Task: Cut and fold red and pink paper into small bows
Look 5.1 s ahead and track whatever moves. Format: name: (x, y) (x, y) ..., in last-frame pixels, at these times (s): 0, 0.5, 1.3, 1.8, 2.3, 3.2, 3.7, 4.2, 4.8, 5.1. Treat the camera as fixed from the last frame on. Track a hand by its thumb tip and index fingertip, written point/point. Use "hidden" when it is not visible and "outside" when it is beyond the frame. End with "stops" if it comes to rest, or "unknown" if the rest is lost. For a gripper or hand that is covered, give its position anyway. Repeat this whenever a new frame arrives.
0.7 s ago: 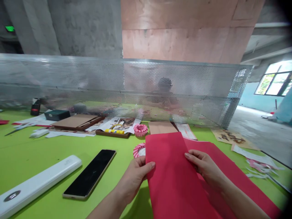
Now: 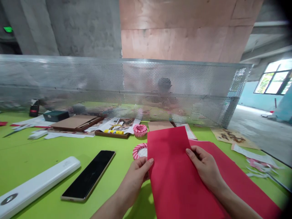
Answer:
red paper sheet: (176, 175) (176, 176) (182, 209) (174, 214) (157, 214) (201, 213) (208, 203) (195, 181) (194, 187) (188, 191)
left hand: (156, 160)/(156, 166) (156, 158)/(152, 167) (172, 180)/(161, 187) (168, 187)/(161, 194) (157, 188)/(151, 192) (157, 187)/(151, 196) (159, 158)/(161, 155) (169, 165)/(165, 174) (161, 152)/(163, 159) (170, 160)/(168, 169)
right hand: (187, 151)/(185, 153) (191, 149)/(191, 147) (173, 169)/(174, 175) (175, 178)/(179, 187) (197, 165)/(197, 171) (191, 173)/(203, 182) (193, 158)/(207, 165) (196, 148)/(192, 148) (188, 147)/(182, 147) (187, 150)/(186, 135)

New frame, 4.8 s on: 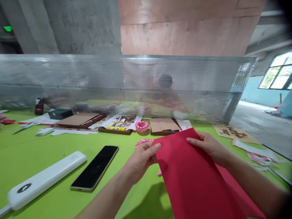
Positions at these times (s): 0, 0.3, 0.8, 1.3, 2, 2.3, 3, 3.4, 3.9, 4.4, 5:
red paper sheet: (194, 176) (189, 181) (188, 186) (188, 188) (187, 186) (187, 186) (182, 178) (176, 173) (184, 182) (184, 188) (194, 185)
left hand: (163, 145)/(164, 151) (171, 153)/(169, 161) (175, 159)/(167, 168) (174, 160)/(167, 170) (173, 160)/(168, 168) (174, 161)/(169, 170) (166, 151)/(160, 162) (157, 148)/(159, 153) (162, 151)/(157, 161) (164, 153)/(158, 161) (168, 154)/(169, 162)
right hand: (189, 140)/(183, 140) (188, 144)/(187, 130) (178, 157)/(178, 161) (177, 158)/(181, 165) (178, 158)/(179, 163) (178, 157)/(180, 164) (186, 149)/(184, 147) (183, 148)/(177, 140) (190, 153)/(189, 141) (174, 171)/(165, 162) (173, 157)/(175, 158)

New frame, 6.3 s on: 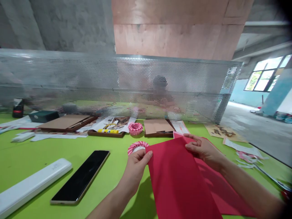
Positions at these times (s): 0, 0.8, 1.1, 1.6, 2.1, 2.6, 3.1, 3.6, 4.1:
red paper sheet: (179, 181) (177, 205) (174, 208) (170, 205) (169, 202) (170, 197) (164, 189) (161, 187) (170, 127)
left hand: (154, 152)/(154, 160) (172, 162)/(170, 169) (170, 175)/(166, 176) (164, 170)/(163, 175) (165, 161)/(164, 166) (158, 155)/(156, 158) (149, 147)/(149, 149) (148, 147)/(147, 150) (126, 132)/(150, 134)
right hand: (186, 145)/(184, 135) (170, 174)/(164, 151) (166, 178)/(162, 149) (166, 176)/(159, 154) (166, 173)/(161, 153) (178, 171)/(169, 155) (202, 170)/(190, 151) (188, 164)/(178, 149) (187, 134)/(185, 131)

